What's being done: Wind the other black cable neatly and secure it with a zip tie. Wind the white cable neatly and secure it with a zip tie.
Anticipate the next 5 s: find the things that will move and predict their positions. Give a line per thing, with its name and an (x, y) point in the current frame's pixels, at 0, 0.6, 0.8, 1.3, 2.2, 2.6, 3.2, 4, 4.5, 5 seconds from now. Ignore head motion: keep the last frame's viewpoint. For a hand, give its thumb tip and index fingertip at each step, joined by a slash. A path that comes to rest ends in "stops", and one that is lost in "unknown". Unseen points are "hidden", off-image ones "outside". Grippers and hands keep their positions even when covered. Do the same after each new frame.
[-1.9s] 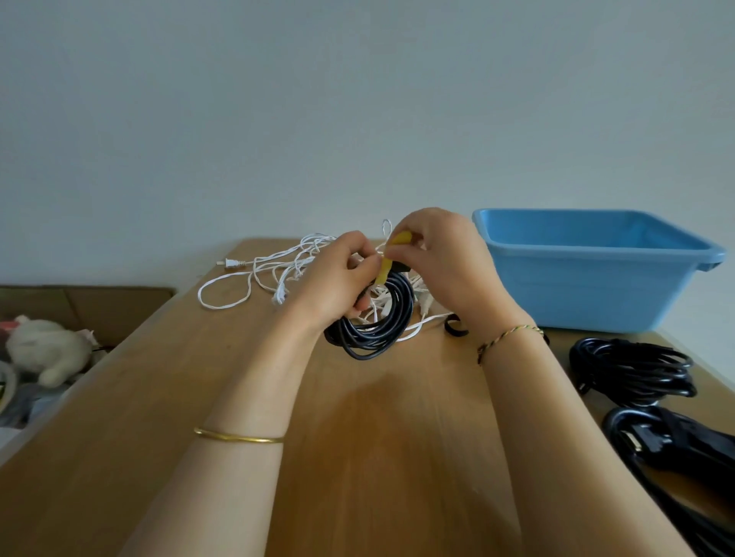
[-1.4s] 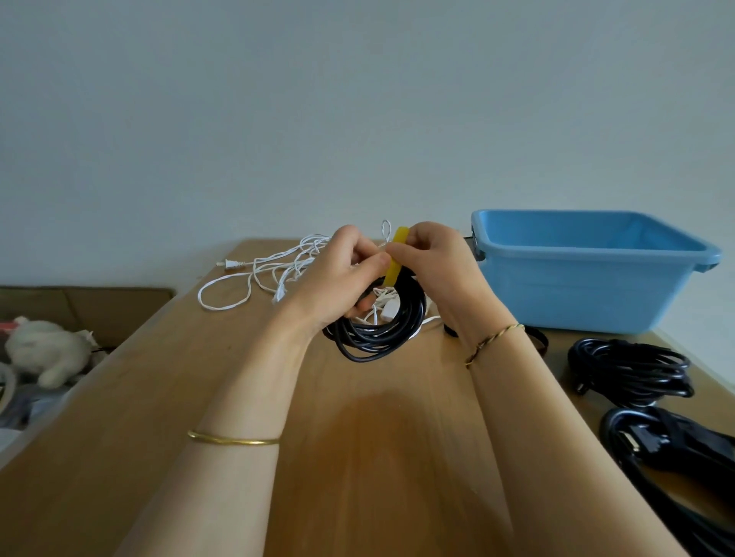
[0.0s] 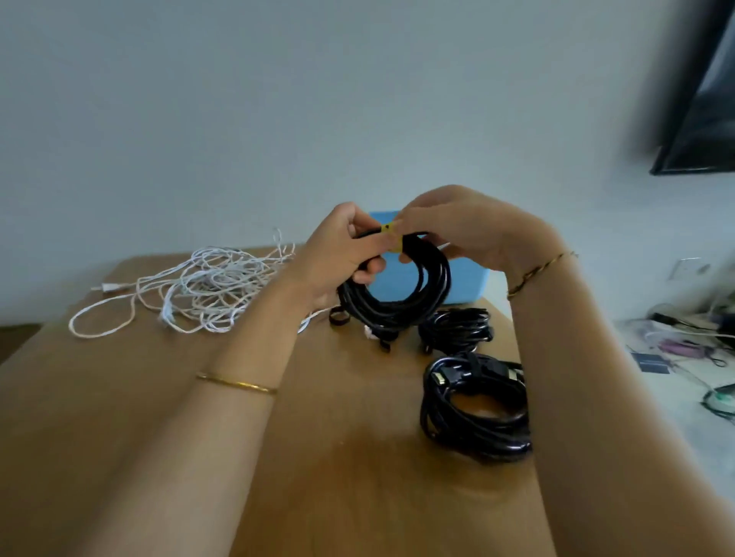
coiled black cable: (395, 287) (459, 312) stops
yellow cable tie: (392, 237) (467, 299) stops
white cable: (207, 289) (207, 289) (207, 289) (207, 289) (207, 279) (194, 197) (146, 159) (206, 278) (223, 291) (185, 304)
left hand: (394, 238)/(373, 229) (367, 276)/(376, 280) (308, 284)/(317, 284) (282, 327)/(253, 309) (252, 295)/(243, 285) (155, 143)/(150, 157) (37, 67)/(41, 73) (121, 223)/(140, 188) (202, 257)/(215, 261) (132, 248)/(134, 234)
right hand: (394, 227)/(394, 240) (479, 290)/(478, 294) (477, 282)/(477, 286) (323, 312)/(316, 313) (314, 284)/(305, 288) (248, 207)/(242, 188) (182, 286)/(184, 289) (227, 237)/(208, 220) (235, 262)/(236, 267) (211, 346)/(206, 347)

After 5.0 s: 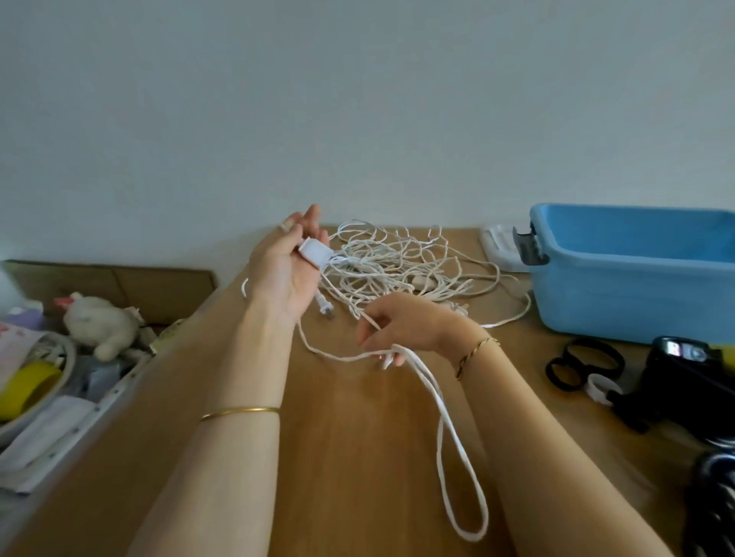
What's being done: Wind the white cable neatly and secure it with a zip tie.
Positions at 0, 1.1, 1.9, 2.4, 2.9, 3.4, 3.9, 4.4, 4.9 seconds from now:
white cable: (339, 287) (303, 230) (370, 265) (264, 184) (333, 227) (271, 211) (299, 199) (332, 262) (253, 220)
left hand: (306, 227)/(308, 211) (294, 186)/(326, 172) (388, 272)/(369, 281) (228, 165)/(261, 193) (320, 213)/(336, 241) (247, 164)/(274, 150) (305, 203)/(316, 192) (366, 229)/(402, 261) (218, 174)/(249, 163)
right hand: (368, 343)/(363, 343) (384, 285)/(383, 266) (384, 255)/(375, 249) (463, 289)/(451, 293) (340, 262)/(340, 260) (354, 273)/(362, 294) (369, 254)/(378, 269) (400, 229)/(396, 232) (410, 281)/(391, 276)

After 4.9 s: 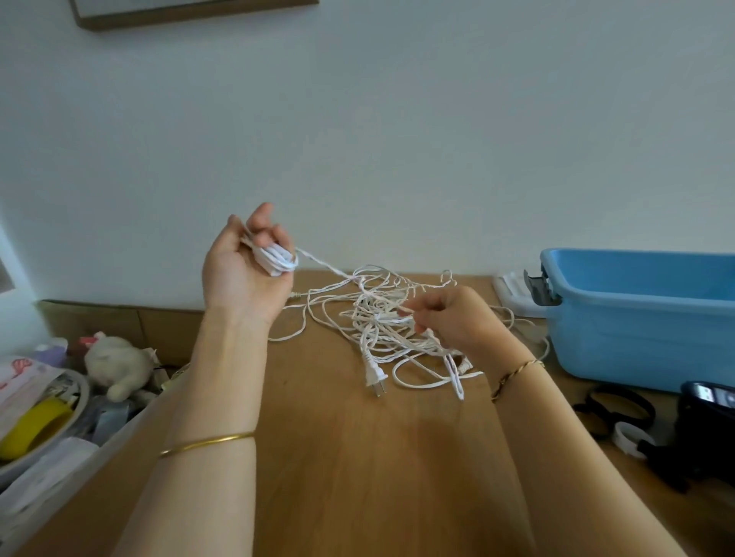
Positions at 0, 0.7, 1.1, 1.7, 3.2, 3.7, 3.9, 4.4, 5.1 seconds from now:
white cable: (273, 255) (355, 302) (339, 337) (348, 320) (389, 285) (341, 284) (321, 261) (294, 254) (376, 293)
left hand: (245, 212)/(273, 201) (375, 264)/(381, 299) (396, 336)/(403, 355) (378, 288)/(384, 305) (401, 295)/(393, 298) (374, 246)/(392, 277) (332, 211)/(363, 217) (266, 211)/(283, 211) (395, 310)/(380, 324)
right hand: (422, 317)/(403, 312) (415, 258)/(406, 246) (424, 259)/(419, 246) (418, 284)/(417, 267) (398, 260)/(404, 297) (411, 283)/(409, 268) (397, 282)/(393, 270) (372, 335)/(370, 351) (411, 277)/(440, 296)

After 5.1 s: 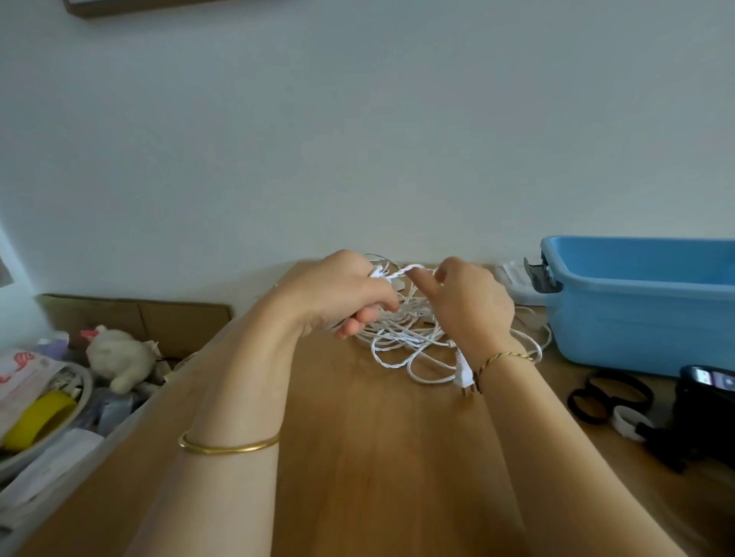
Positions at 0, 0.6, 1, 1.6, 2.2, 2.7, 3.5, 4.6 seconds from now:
white cable: (377, 281) (367, 124) (348, 134) (317, 57) (329, 208) (296, 130) (305, 102) (307, 78)
left hand: (396, 298)/(381, 312) (373, 109)/(387, 128) (376, 87)/(405, 111) outside (382, 145)/(384, 208) (276, 53)/(330, 63) (311, 79)/(323, 102) (340, 25)/(360, 59)
right hand: (412, 265)/(441, 284) (441, 53)/(434, 86) (421, 116)/(423, 130) (387, 251)/(389, 282) (399, 138)/(398, 145) (384, 226)/(373, 235) (371, 226)/(368, 243) (362, 150)/(371, 142)

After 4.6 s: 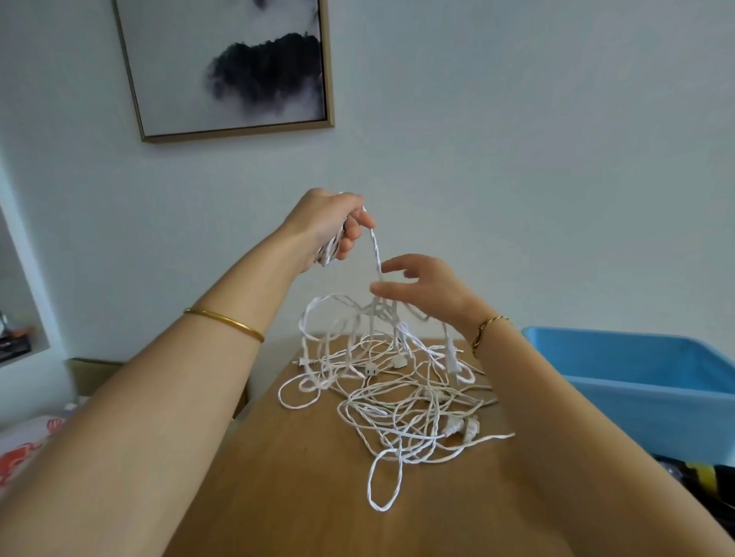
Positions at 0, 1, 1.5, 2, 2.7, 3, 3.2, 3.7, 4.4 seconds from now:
white cable: (334, 239) (363, 231) (369, 230) (287, 123) (377, 242) (390, 274) (374, 283) (364, 295) (364, 373)
left hand: (358, 208)/(371, 227) (382, 195)/(394, 212) (386, 187)/(401, 201) (300, 123)/(319, 126) (387, 192)/(407, 209) (401, 233)/(432, 246) (370, 240)/(404, 244) (377, 305)/(367, 310) (381, 341)/(413, 360)
right hand: (372, 283)/(378, 270) (429, 245)/(420, 246) (381, 318)/(380, 324) (438, 367)/(438, 380) (404, 263)/(411, 257) (420, 275)/(406, 282) (397, 314)/(383, 328) (384, 364)/(383, 376) (398, 362)/(402, 371)

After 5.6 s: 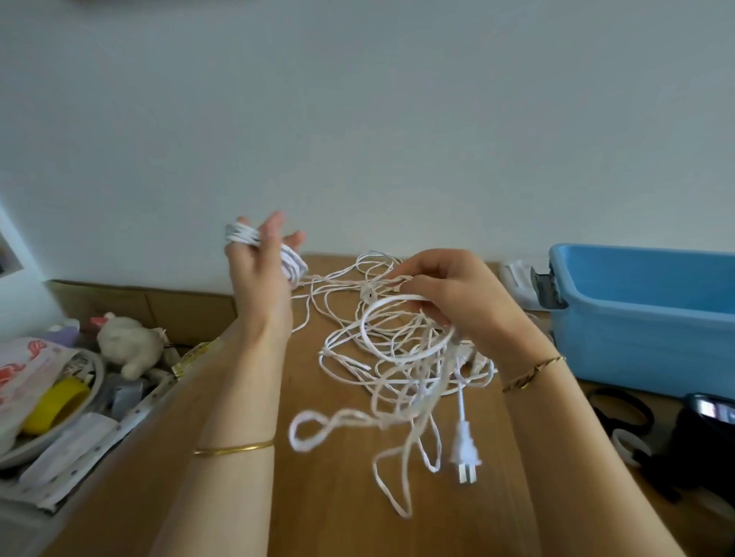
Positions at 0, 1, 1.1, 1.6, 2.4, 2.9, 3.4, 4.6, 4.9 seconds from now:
white cable: (268, 251) (359, 264) (365, 263) (349, 298) (343, 244) (341, 230) (376, 243) (319, 10) (301, 10)
left hand: (270, 221)/(268, 219) (369, 261)/(357, 291) (373, 260)/(360, 293) (370, 297)/(362, 324) (314, 184)/(362, 192) (364, 225)/(361, 211) (401, 286)/(380, 228) (343, 70)/(333, 24) (286, 49)/(300, 5)
right hand: (404, 284)/(389, 281) (426, 283)/(420, 253) (406, 272)/(400, 244) (412, 251)/(411, 261) (399, 318)/(393, 314) (406, 327)/(391, 312) (446, 275)/(422, 274) (416, 157)/(419, 156) (442, 209)/(447, 215)

